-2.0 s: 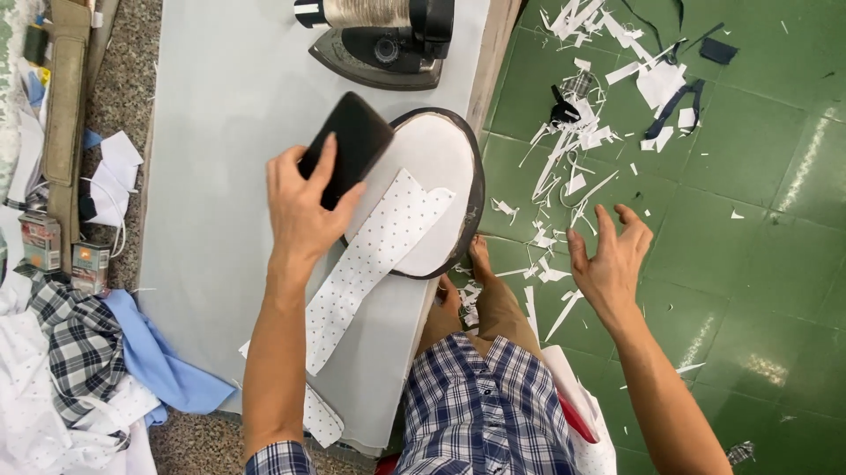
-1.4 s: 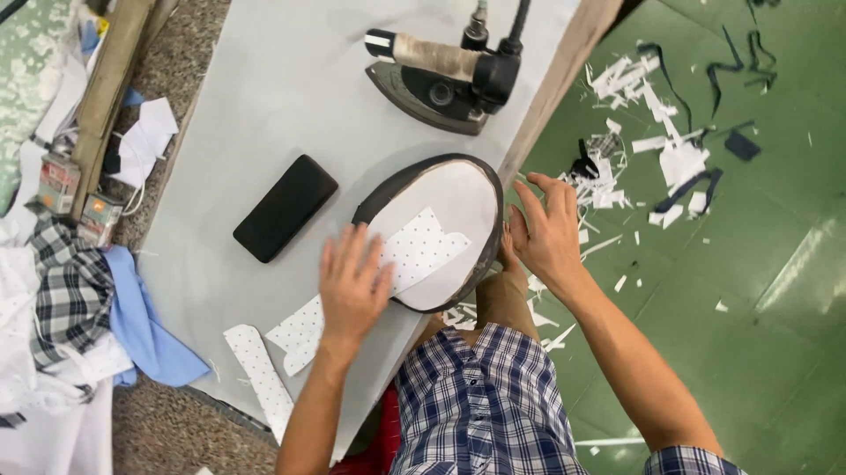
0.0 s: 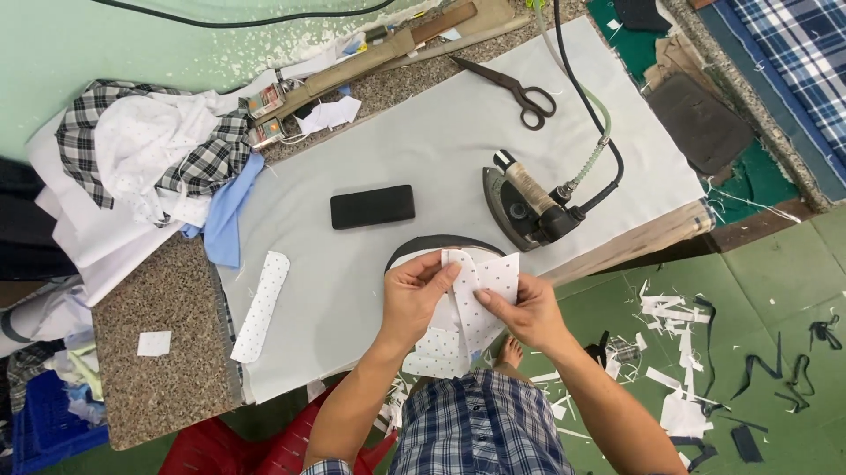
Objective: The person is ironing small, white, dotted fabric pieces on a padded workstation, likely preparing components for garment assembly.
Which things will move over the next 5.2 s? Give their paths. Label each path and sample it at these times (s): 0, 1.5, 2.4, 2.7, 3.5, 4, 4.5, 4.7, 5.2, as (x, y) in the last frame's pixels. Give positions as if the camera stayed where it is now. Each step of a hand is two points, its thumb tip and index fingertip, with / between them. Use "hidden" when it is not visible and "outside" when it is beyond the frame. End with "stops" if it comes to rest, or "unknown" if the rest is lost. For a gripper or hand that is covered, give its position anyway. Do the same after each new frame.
black rectangular pressing block: (371, 207) (371, 207) (371, 207) (371, 207) (383, 203) (457, 276) (386, 180) stops
steam iron with hoses: (526, 206) (530, 248) (512, 295) (511, 293) (511, 288) (592, 270) (542, 207) (538, 194) (542, 195)
white dotted shirt collar: (463, 306) (369, 278) (372, 268) (371, 267) (372, 267) (372, 267) (372, 267) (368, 287) (444, 271)
left hand: (463, 268)/(458, 250) (457, 303)/(450, 270) (455, 299)/(450, 273) (454, 298)/(449, 273) (394, 228)/(397, 192) (452, 295)/(470, 265) (396, 211)/(381, 196) (423, 270)/(394, 264) (470, 287)/(446, 270)
right hand: (472, 291)/(477, 290) (518, 239)/(534, 213) (480, 292)/(508, 277) (479, 292)/(508, 274) (484, 283)/(505, 266) (574, 263)/(591, 242) (523, 197)/(543, 178) (555, 218)/(552, 179) (529, 190)/(538, 159)

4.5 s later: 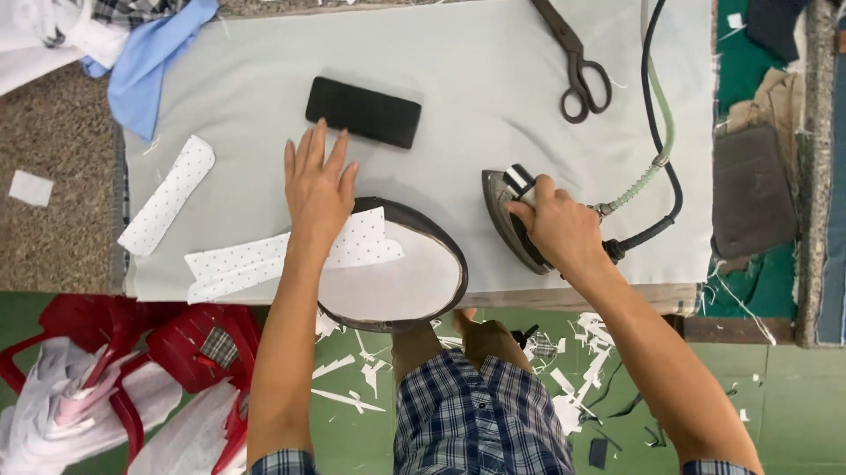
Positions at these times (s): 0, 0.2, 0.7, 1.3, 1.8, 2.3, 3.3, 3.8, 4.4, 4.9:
steam iron with hoses: (529, 222) (529, 208) (533, 209) (481, 263) (400, 258) (396, 257) (399, 262) (400, 284) (399, 277) (398, 273)
white dotted shirt collar: (278, 261) (272, 260) (377, 269) (378, 301) (375, 306) (376, 315) (369, 314) (369, 305) stops
left hand: (357, 161)/(345, 134) (360, 247)/(332, 222) (407, 283)/(388, 254) (395, 326)/(391, 288) (395, 331)/(381, 286) (393, 335)/(377, 287) (287, 328)/(292, 315) (375, 322)/(368, 271) (379, 317)/(370, 270) (381, 309)/(368, 265)
right hand: (512, 208)/(546, 194) (533, 250)/(553, 205) (522, 201)/(551, 166) (466, 250)/(491, 210) (381, 230)/(417, 233) (378, 210)/(412, 219) (384, 225)/(409, 224) (384, 251)/(420, 254) (381, 268)/(419, 263) (381, 265)/(418, 258)

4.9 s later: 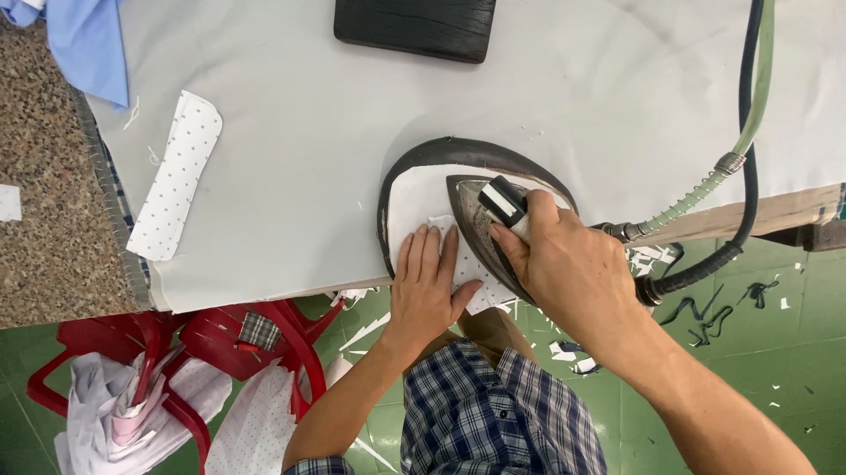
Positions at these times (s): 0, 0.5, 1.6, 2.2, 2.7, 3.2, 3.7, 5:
black rectangular pressing block: (414, 25) (414, 25) (414, 25) (414, 25) (360, 11) (321, 16) (324, 37) (323, 37)
steam iron with hoses: (518, 237) (512, 219) (478, 200) (487, 232) (480, 239) (468, 245) stops
white dotted shirt collar: (473, 274) (475, 272) (478, 278) hidden hidden (476, 292) stops
left hand: (482, 280)/(455, 230) (483, 283)/(455, 233) (474, 286)/(446, 246) (400, 60)/(396, 3) (360, 77)/(361, 18) (334, 66)/(307, 2) (341, 88)/(314, 25) (344, 87)/(315, 23)
right hand: (498, 231)/(537, 213) (492, 222)/(537, 214) (443, 210)/(493, 186) (417, 199)/(464, 210) (421, 198)/(471, 213) (424, 199)/(474, 210) (433, 206)/(472, 186) (429, 208)/(468, 179)

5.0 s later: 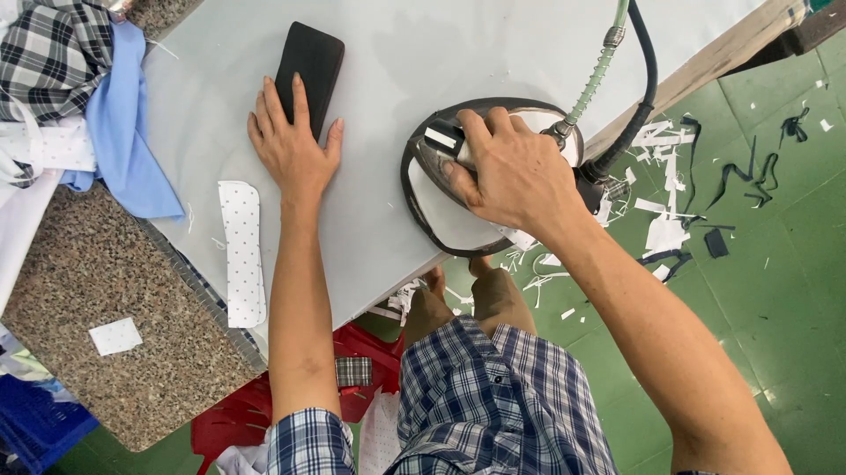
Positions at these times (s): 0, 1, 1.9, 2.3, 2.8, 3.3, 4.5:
black rectangular pressing block: (307, 82) (380, 177) (512, 151) (507, 161) (493, 171) (334, 255) (343, 287)
steam iron with hoses: (497, 169) (529, 166) (682, 23) outside (640, 8) stops
white dotted shirt collar: (520, 237) (520, 237) (520, 237) (520, 237) (523, 217) (567, 187) (551, 286)
left hand: (337, 114)/(295, 76) (407, 205)/(371, 180) (514, 178)/(512, 151) (510, 186)/(510, 153) (511, 199)/(499, 166) (382, 250)/(348, 226) (489, 270)/(488, 249)
right hand: (450, 163)/(469, 127) (492, 189)/(499, 165) (622, 29)/outside (630, 32)/outside (535, 245)/(537, 238) (584, 234)/(586, 231) (567, 225)/(567, 235)

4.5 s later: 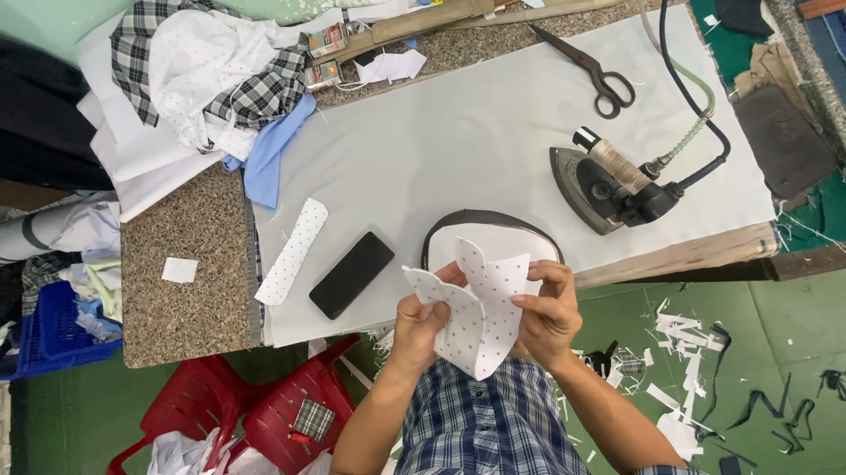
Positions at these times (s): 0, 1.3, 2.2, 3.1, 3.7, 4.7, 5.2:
white dotted shirt collar: (476, 310) (477, 310) (504, 264) (480, 315) (482, 310) (490, 299) (473, 275)
left hand: (448, 300)/(453, 285) (468, 305)/(463, 301) (482, 332)/(453, 268) (475, 307)/(475, 300) (481, 309)/(482, 302) (471, 277)/(469, 289) (430, 260)/(431, 267)
right hand: (514, 296)/(512, 303) (484, 310)/(489, 306) (493, 280)/(501, 287) (490, 301)/(493, 301) (485, 304)/(493, 302) (486, 258)/(490, 244) (493, 277)/(501, 272)

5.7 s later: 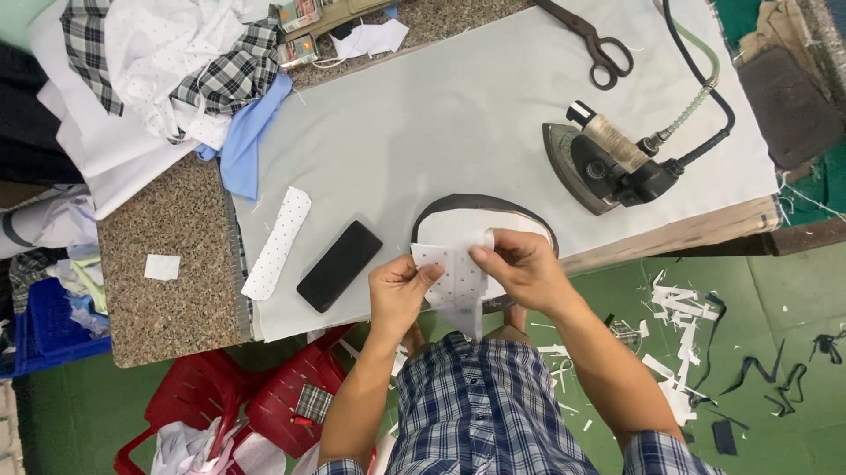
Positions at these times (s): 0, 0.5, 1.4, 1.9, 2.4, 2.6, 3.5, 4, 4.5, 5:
steam iron with hoses: (601, 164) (601, 164) (601, 164) (601, 164) (601, 164) (601, 164) (601, 164) (601, 164) (617, 157) (629, 155)
white dotted shirt collar: (456, 280) (458, 245) (430, 251) (427, 254) (453, 251) (496, 243) (493, 233) (461, 251) (482, 240) (492, 259)
left hand: (448, 259)/(437, 276) (437, 288)/(428, 254) (496, 262)/(493, 236) (496, 262)/(493, 236) (471, 265)/(455, 226) (431, 268)/(422, 259) (413, 237)/(408, 217) (543, 281)/(549, 231) (491, 249)/(485, 236) (491, 262)/(483, 262)
right hand: (476, 258)/(472, 246) (532, 206)/(531, 210) (586, 179)/(585, 166) (521, 263)/(544, 250) (553, 254)/(573, 229) (605, 234)/(635, 214) (605, 236)/(629, 219) (555, 263)/(576, 237) (610, 165)/(618, 141) (504, 280)/(502, 237)

